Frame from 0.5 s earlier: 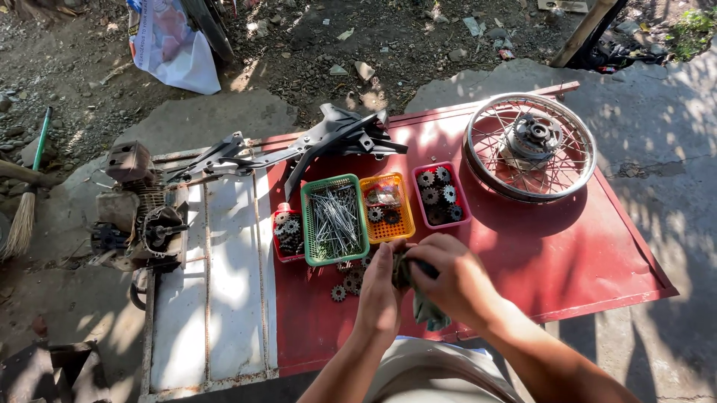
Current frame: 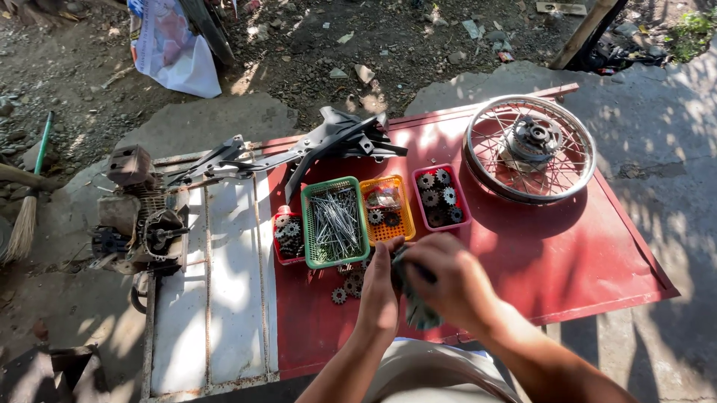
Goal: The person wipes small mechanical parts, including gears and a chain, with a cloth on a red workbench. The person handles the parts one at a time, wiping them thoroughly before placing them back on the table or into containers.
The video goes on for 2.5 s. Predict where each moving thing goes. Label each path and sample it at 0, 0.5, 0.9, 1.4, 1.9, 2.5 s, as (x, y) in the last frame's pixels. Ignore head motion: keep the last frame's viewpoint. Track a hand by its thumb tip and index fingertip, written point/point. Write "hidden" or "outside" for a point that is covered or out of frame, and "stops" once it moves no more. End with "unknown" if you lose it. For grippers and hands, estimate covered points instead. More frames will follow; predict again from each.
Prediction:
dark green cloth: (417, 300) (413, 313) (406, 295) (427, 315) (396, 289) (409, 275)
small metal gear: (397, 257) (397, 257) (397, 258) (391, 250) (386, 243) (391, 246)
left hand: (378, 249)/(409, 241) (378, 245)/(406, 244) (380, 247)/(402, 242) (417, 286)/(404, 236) (363, 263)/(381, 229) (383, 262)/(389, 230)
right hand: (410, 271)/(405, 257) (400, 288)/(392, 273) (402, 282)/(395, 265) (406, 261)/(394, 264) (393, 295)/(379, 259) (400, 274)/(396, 252)

